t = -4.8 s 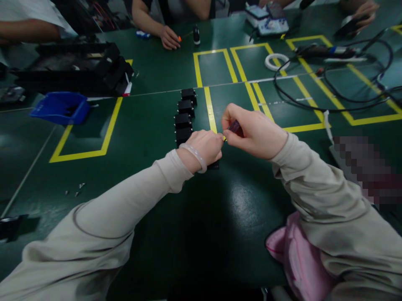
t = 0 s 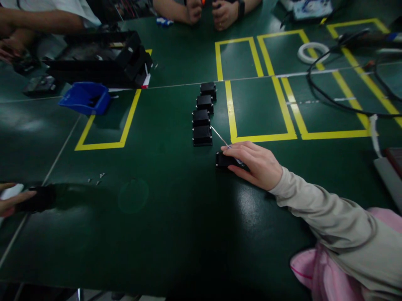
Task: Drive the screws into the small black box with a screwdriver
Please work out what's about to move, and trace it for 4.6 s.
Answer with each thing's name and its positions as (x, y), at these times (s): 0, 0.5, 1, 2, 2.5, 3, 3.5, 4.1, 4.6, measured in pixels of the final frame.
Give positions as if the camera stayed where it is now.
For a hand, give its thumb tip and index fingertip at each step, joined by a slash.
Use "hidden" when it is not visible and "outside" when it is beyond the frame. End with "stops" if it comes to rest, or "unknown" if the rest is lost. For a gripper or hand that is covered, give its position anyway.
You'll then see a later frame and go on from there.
small black box with screws: (229, 160) (227, 162) (225, 163) (222, 153) (228, 157) (232, 159) stops
purple-handled screwdriver: (229, 147) (226, 150) (228, 150) (241, 137) (278, 112) (270, 147) (269, 149) (267, 148) (268, 151)
right hand: (230, 168)/(223, 156) (232, 167)/(222, 158) (232, 168)/(223, 158) (246, 148)/(232, 140) (281, 111)/(268, 113) (263, 138)/(266, 145) (261, 142)/(265, 148) (261, 143)/(261, 142) (261, 145)/(262, 147)

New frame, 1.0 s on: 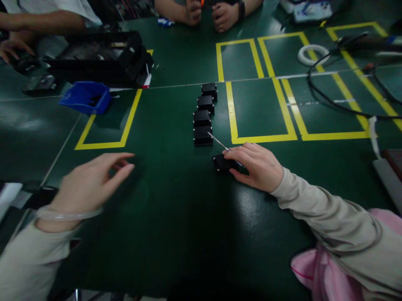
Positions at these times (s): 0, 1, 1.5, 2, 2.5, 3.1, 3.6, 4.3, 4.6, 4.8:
small black box with screws: (225, 163) (223, 153) (229, 158) (233, 159) stops
purple-handled screwdriver: (229, 150) (242, 137) (279, 113) (271, 148) (270, 150) (268, 148) (269, 151) stops
left hand: (146, 167)/(149, 157) (211, 156)/(230, 147) (227, 162)/(234, 148) (233, 164)/(236, 148) (234, 165)/(237, 148) (234, 165)/(237, 148) (241, 166)/(245, 146) stops
right hand: (232, 168)/(224, 159) (246, 148)/(232, 140) (283, 112)/(269, 113) (264, 138)/(267, 146) (262, 143)/(266, 149) (262, 144)/(262, 143) (262, 145)/(263, 148) (265, 144)/(265, 147) (262, 147)/(267, 153) (264, 145)/(264, 150)

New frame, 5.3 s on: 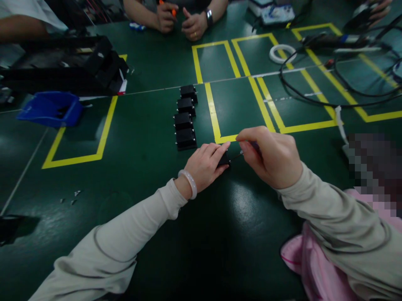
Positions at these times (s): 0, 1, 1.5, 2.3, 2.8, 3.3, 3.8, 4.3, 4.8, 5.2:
right hand: (243, 143)/(237, 144) (240, 146)/(242, 149) (244, 144)/(240, 144) (243, 146)/(239, 145) (241, 147)/(239, 146) (243, 145)/(241, 147) (246, 145)/(240, 145) (242, 147)/(241, 148) (241, 147)/(245, 150) (243, 147)/(244, 149)

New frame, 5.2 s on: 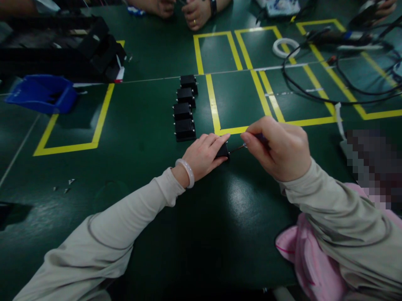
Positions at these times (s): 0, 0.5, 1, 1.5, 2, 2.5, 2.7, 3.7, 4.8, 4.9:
right hand: (243, 135)/(244, 139) (248, 134)/(240, 134) (247, 133)/(239, 134) (243, 136)/(241, 138) (245, 135)/(240, 136) (248, 134)/(239, 134) (243, 136)/(240, 137) (248, 135)/(238, 134) stops

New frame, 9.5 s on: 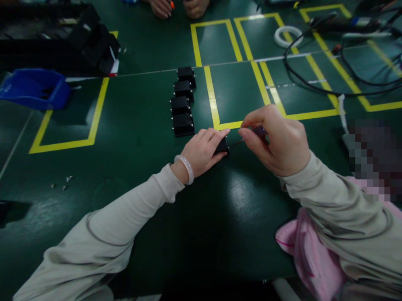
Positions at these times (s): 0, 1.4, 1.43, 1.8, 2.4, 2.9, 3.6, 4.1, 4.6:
purple-handled screwdriver: (248, 137) (249, 137) (249, 137) (249, 137) (250, 136) (252, 132) (256, 129) (258, 130) (261, 131)
left hand: (223, 152)/(227, 133) (223, 152)/(227, 133) (223, 152)/(227, 133) (223, 153)/(227, 133) (217, 153)/(214, 139) (215, 150)/(221, 129) (223, 151)/(227, 135) stops
right hand: (243, 131)/(238, 129) (249, 128)/(238, 127) (248, 129)/(238, 128) (247, 129)/(239, 127) (245, 128)/(243, 128) (249, 123)/(248, 123) (242, 119)/(250, 127) (253, 114)/(258, 127) (260, 116)/(259, 124)

